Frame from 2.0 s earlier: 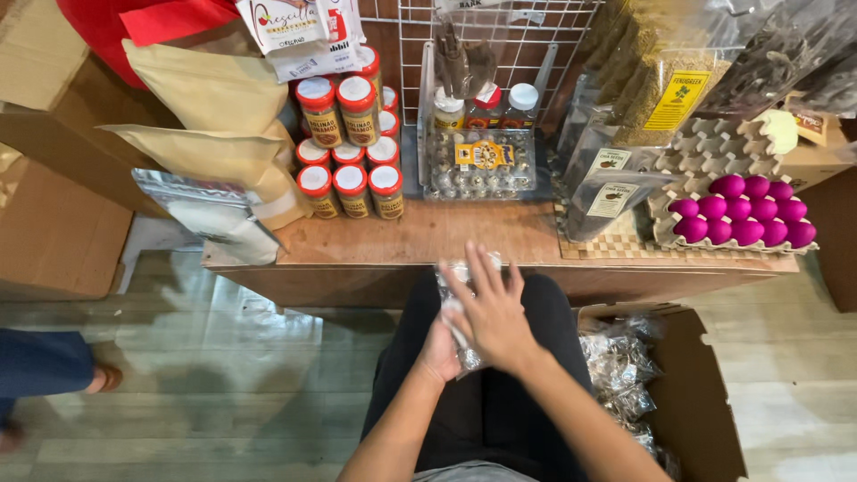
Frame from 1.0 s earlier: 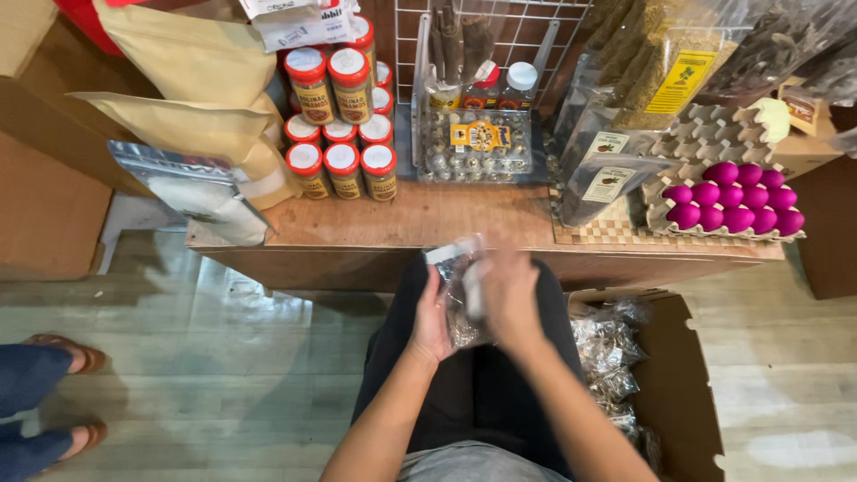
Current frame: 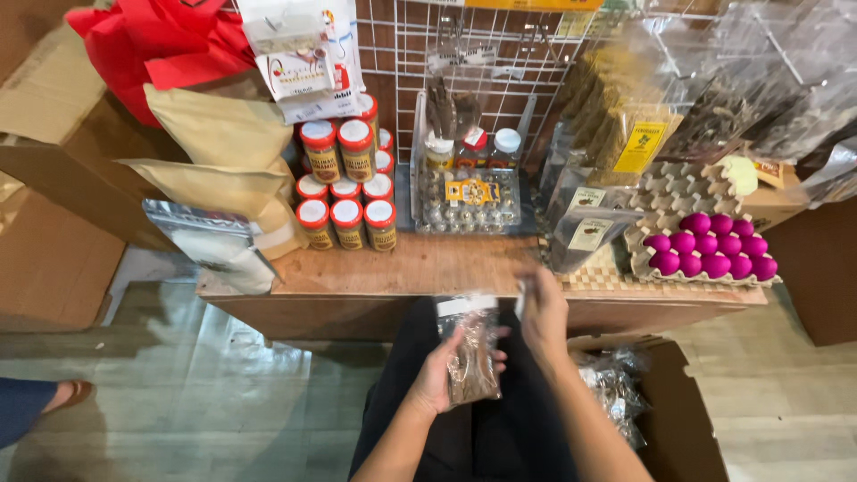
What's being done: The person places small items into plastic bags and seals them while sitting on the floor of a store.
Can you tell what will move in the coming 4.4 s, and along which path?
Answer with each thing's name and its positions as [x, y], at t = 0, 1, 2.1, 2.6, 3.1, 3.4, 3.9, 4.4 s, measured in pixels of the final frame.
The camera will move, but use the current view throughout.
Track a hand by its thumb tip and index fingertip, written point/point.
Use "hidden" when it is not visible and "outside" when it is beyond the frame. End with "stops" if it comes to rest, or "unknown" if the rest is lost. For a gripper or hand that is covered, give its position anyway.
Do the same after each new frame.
clear packet of brown bark sticks: [470, 351] [463, 103] [496, 199] hidden hidden hidden hidden hidden
white wiping cloth: [521, 303] hidden hidden [550, 315] outside hidden hidden hidden
left hand: [462, 336]/[490, 326] [465, 66]/[455, 60] [494, 174]/[488, 177] [466, 200]/[463, 205] [610, 350]/[614, 333] [602, 381]/[604, 366] [607, 383]/[609, 373] [612, 377]/[612, 382]
right hand: [525, 292]/[513, 289] [468, 69]/[468, 70] [505, 205]/[506, 191] [549, 302]/[552, 293] [691, 473]/[690, 465] [592, 480]/[589, 466] [535, 431]/[534, 416] [576, 461]/[576, 444]

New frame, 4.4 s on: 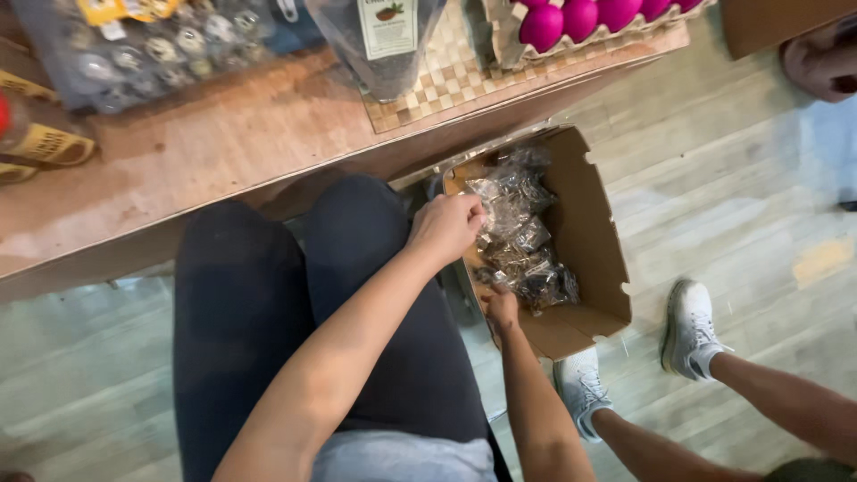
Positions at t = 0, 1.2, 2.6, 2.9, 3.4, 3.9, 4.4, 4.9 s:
white wiping cloth: hidden hidden [43, 359] [73, 368] [67, 286] [95, 322] [184, 348] [117, 304]
clear packet of dark dried fruit: hidden [32, 344] [114, 284] [124, 270] [138, 309] [123, 338] [211, 346] [200, 348]
left hand: [490, 223]/[492, 227] outside/[47, 262] [102, 277]/[155, 245] [53, 298]/[85, 242] [84, 304]/[96, 248] [15, 356]/[63, 265] [146, 317]/[198, 281] [94, 360]/[136, 247]
right hand: [485, 285]/[484, 267] outside [70, 383]/[44, 370] [122, 404]/[93, 396] [94, 271]/[72, 277] [138, 358]/[137, 349] [215, 329]/[204, 293] [187, 301]/[214, 317]

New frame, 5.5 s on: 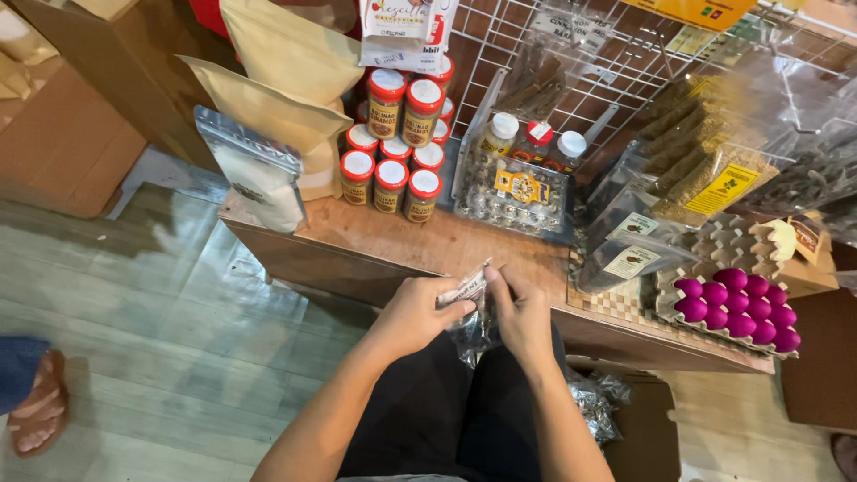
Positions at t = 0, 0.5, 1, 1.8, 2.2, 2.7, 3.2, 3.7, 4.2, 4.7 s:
white wiping cloth: [449, 297] [451, 281] [454, 256] [573, 159] [645, 78] [640, 70] [631, 69] [626, 88] [516, 238] [518, 282]
clear packet of dark dried fruit: [473, 316] [476, 285] [488, 276] [604, 204] [668, 130] [668, 118] [656, 112] [638, 107] [628, 101] [628, 101]
left hand: [473, 311]/[469, 297] [481, 322]/[480, 298] [480, 310]/[471, 310] [602, 187]/[571, 158] [672, 103]/[650, 92] [672, 94]/[649, 87] [661, 92]/[633, 82] [613, 122]/[616, 99] [499, 248]/[500, 238] [500, 292]/[484, 284]
right hand: [489, 281]/[492, 308] [512, 266]/[501, 294] [521, 260]/[512, 273] [644, 184]/[637, 182] [687, 110]/[692, 108] [677, 96]/[685, 95] [665, 94]/[669, 90] [661, 93]/[668, 88] [521, 249]/[534, 232] [552, 274]/[551, 281]

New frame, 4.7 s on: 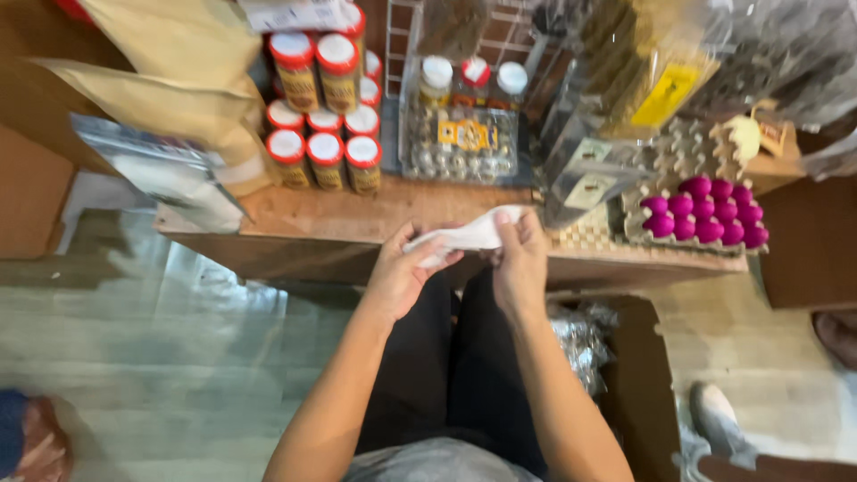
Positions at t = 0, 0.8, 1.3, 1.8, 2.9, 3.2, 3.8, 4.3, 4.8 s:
white wiping cloth: [469, 236] [452, 246] [465, 262] [466, 257] [395, 230] [408, 226] [440, 214] [467, 212] [425, 208]
clear packet of pale dried pieces: hidden hidden hidden hidden [444, 242] [435, 215] [432, 221] [436, 219] [432, 239]
left hand: [451, 250]/[435, 244] [451, 269]/[441, 243] [457, 267]/[456, 263] [466, 271]/[461, 257] [390, 232]/[390, 228] [422, 235]/[414, 228] [419, 244]/[414, 237] [420, 242]/[418, 230] [416, 272]/[418, 253]
right hand: [502, 220]/[503, 228] [583, 333]/[581, 324] [564, 326]/[570, 314] [565, 334]/[563, 343] [481, 216]/[491, 216] [450, 205]/[446, 179] [445, 216]/[440, 206] [472, 234]/[468, 226] [434, 228]/[428, 223]

